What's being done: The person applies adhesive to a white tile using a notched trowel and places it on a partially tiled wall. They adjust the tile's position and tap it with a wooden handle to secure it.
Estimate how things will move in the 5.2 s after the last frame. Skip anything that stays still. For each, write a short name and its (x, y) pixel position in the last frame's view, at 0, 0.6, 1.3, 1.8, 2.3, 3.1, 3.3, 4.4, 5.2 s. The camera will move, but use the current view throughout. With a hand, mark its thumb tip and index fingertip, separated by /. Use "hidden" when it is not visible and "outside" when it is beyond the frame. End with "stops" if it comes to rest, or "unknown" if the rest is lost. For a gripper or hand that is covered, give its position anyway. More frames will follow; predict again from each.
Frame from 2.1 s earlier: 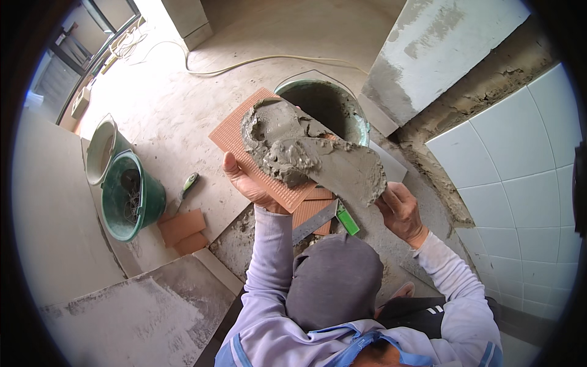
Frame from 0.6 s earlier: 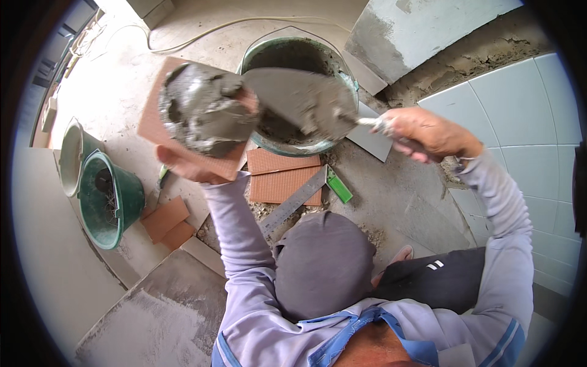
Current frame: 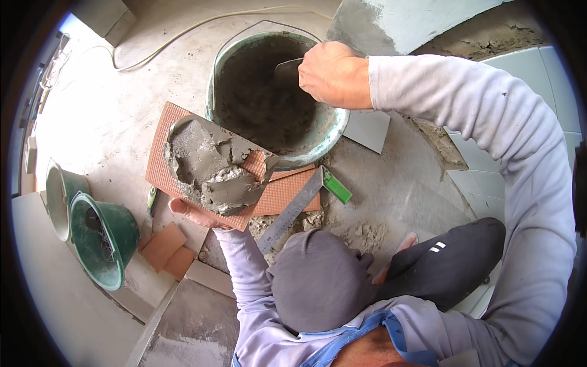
white tile with ribbed terracotta back: (211, 166) (222, 163) (222, 161) (228, 170) (295, 180) (247, 153) (247, 158) (223, 156) (208, 162)
pointed metal trowel: (290, 72) (314, 94) (290, 117) (327, 77) (337, 109) (321, 119) (339, 131) (413, 98) (332, 88)
left hand: (168, 207)/(189, 146) (183, 206)/(200, 159) (187, 201)/(205, 153) (171, 191)/(196, 146) (187, 194)/(234, 131) (159, 193)/(192, 122) (163, 190)/(197, 124) (146, 189)/(166, 135) (153, 188)/(183, 141)
right hand: (329, 83)/(334, 81) (329, 91)/(348, 83) (323, 110)/(339, 113) (396, 124)/(383, 110) (375, 148)/(382, 126) (417, 170)/(407, 137) (447, 181)/(438, 145) (441, 131)/(446, 115) (379, 132)/(387, 101)

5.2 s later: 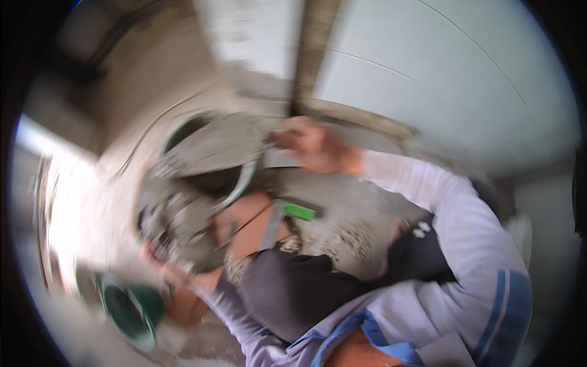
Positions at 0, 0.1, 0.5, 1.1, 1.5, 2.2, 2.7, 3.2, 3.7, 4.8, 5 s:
white tile with ribbed terracotta back: (179, 225) (172, 225) (187, 228) (204, 212) (187, 238) (201, 222) (194, 225) (184, 206) (186, 204) (180, 203) (175, 205)
pointed metal trowel: (225, 145) (221, 146) (231, 165) (205, 172) (199, 141) (223, 168) (207, 158) (186, 179) (205, 197) (248, 187) (258, 174)
left hand: (149, 250)/(159, 216) (145, 246)/(165, 213) (159, 235)/(175, 208) (161, 238)/(170, 203) (156, 265)/(159, 231) (168, 246)/(175, 216) (166, 260)/(168, 226) (166, 256)/(162, 202) (169, 251)/(165, 199) (160, 243)/(156, 204) (156, 247)/(151, 208)
right hand: (283, 154)/(262, 132) (273, 166)/(258, 141) (279, 175)/(269, 158) (263, 133)/(276, 142) (238, 118)/(243, 114) (239, 157)/(251, 145) (249, 136)/(258, 142) (271, 183)/(233, 162) (279, 166)/(269, 156) (317, 157)/(298, 149) (333, 148)/(310, 139)

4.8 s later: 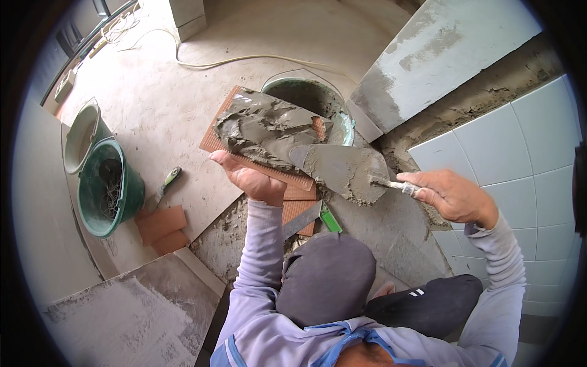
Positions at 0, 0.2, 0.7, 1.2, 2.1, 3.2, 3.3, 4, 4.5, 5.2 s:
white tile with ribbed terracotta back: (264, 138) (260, 135) (268, 133) (247, 131) (209, 101) (399, 201) (398, 202) (366, 174) (288, 105) (417, 172)
pointed metal trowel: (353, 174) (372, 171) (359, 159) (386, 150) (328, 132) (395, 182) (395, 182) (371, 167) (435, 204) (428, 260)
left hand: (211, 154)/(240, 120) (205, 154)/(235, 118) (205, 153)/(236, 117) (196, 147)/(211, 114) (207, 112)/(221, 87) (395, 175)/(409, 183) (393, 176)/(407, 183) (392, 203)/(349, 148) (246, 118)/(315, 97) (422, 179)/(420, 160)
right hand: (419, 193)/(405, 177) (433, 195)/(419, 177) (415, 176)/(399, 166) (422, 199)/(420, 180) (330, 160)/(332, 159) (420, 259)/(418, 254) (419, 259)/(418, 254) (345, 158)/(333, 153) (409, 244)/(404, 235) (423, 280)/(426, 281)

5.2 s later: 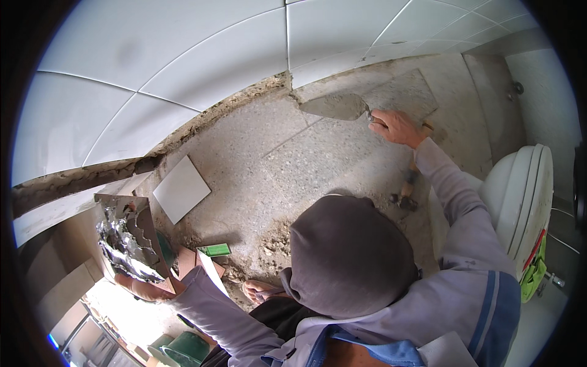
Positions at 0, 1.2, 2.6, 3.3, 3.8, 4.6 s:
white tile with ribbed terracotta back: (131, 241) (202, 198) (138, 268) (136, 257) (245, 147) (263, 121)
pointed metal trowel: (344, 107) (261, 139) (164, 155) (154, 232) (155, 268) (155, 268)
left hand: (127, 281)/(117, 256) (162, 221)/(169, 194) (130, 299)/(118, 271) (130, 300)/(123, 263) (214, 180)/(224, 147) (233, 142)/(247, 120)
right hand: (373, 126)/(380, 120) (339, 141)/(338, 147) (216, 176)/(217, 158) (178, 251)/(170, 239) (302, 151)/(288, 135) (303, 125)/(302, 110)

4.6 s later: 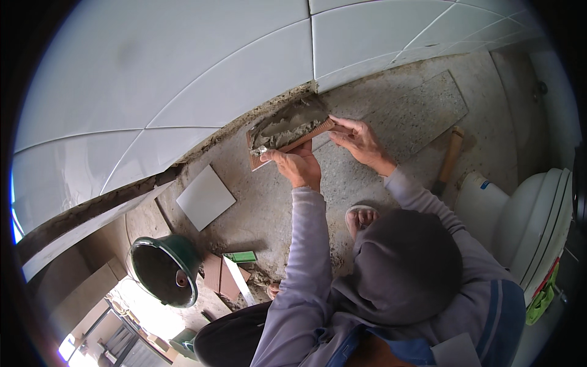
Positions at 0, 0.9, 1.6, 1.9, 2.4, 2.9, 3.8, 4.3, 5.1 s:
white tile with ribbed terracotta back: (289, 130) (277, 116) (273, 109) stops
left hand: (257, 155)/(271, 128) (244, 131)/(249, 133) (230, 126)/(233, 131) (229, 124)/(232, 128) (227, 123)/(236, 127) (230, 122)/(236, 127) (239, 115)/(232, 125) stops
right hand: (331, 135)/(329, 117) (319, 105)/(329, 102) (308, 95)/(320, 108) (307, 94)/(316, 103) (304, 102)/(310, 101) (303, 97)/(309, 104) (303, 93)/(301, 105) (306, 91)/(306, 98) (304, 92)/(305, 101)

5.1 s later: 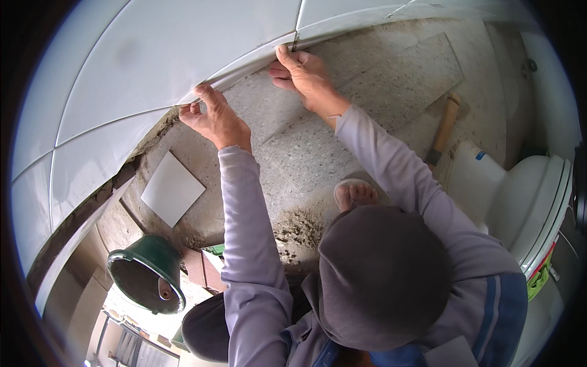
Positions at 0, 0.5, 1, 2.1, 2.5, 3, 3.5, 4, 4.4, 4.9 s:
white tile with ribbed terracotta back: (241, 71) (242, 67) (239, 69) (240, 66) (237, 64) (238, 66) (237, 65) (246, 63) (248, 61) (245, 64)
long grey speckled tile slab: (369, 101) (369, 101) (369, 101) (372, 98) (359, 88) (333, 83) (325, 79) (328, 76) (335, 67) (309, 89)
left hand: (197, 83)/(191, 98) (198, 84)/(193, 98) (200, 85)/(203, 98) (211, 92)/(200, 100) (213, 109)/(196, 98) (239, 112)/(197, 100) (240, 114)/(201, 101) (236, 113)/(204, 100) (230, 104)/(202, 97) (202, 86)/(192, 89)
right hand: (277, 48)/(277, 61) (284, 49)/(280, 58) (294, 63)/(296, 54) (371, 150)/(356, 128) (356, 136)/(344, 117) (367, 86)/(375, 58) (421, 49)/(449, 47) (417, 43)/(443, 39) (421, 40)/(442, 36) (318, 34)/(318, 23)

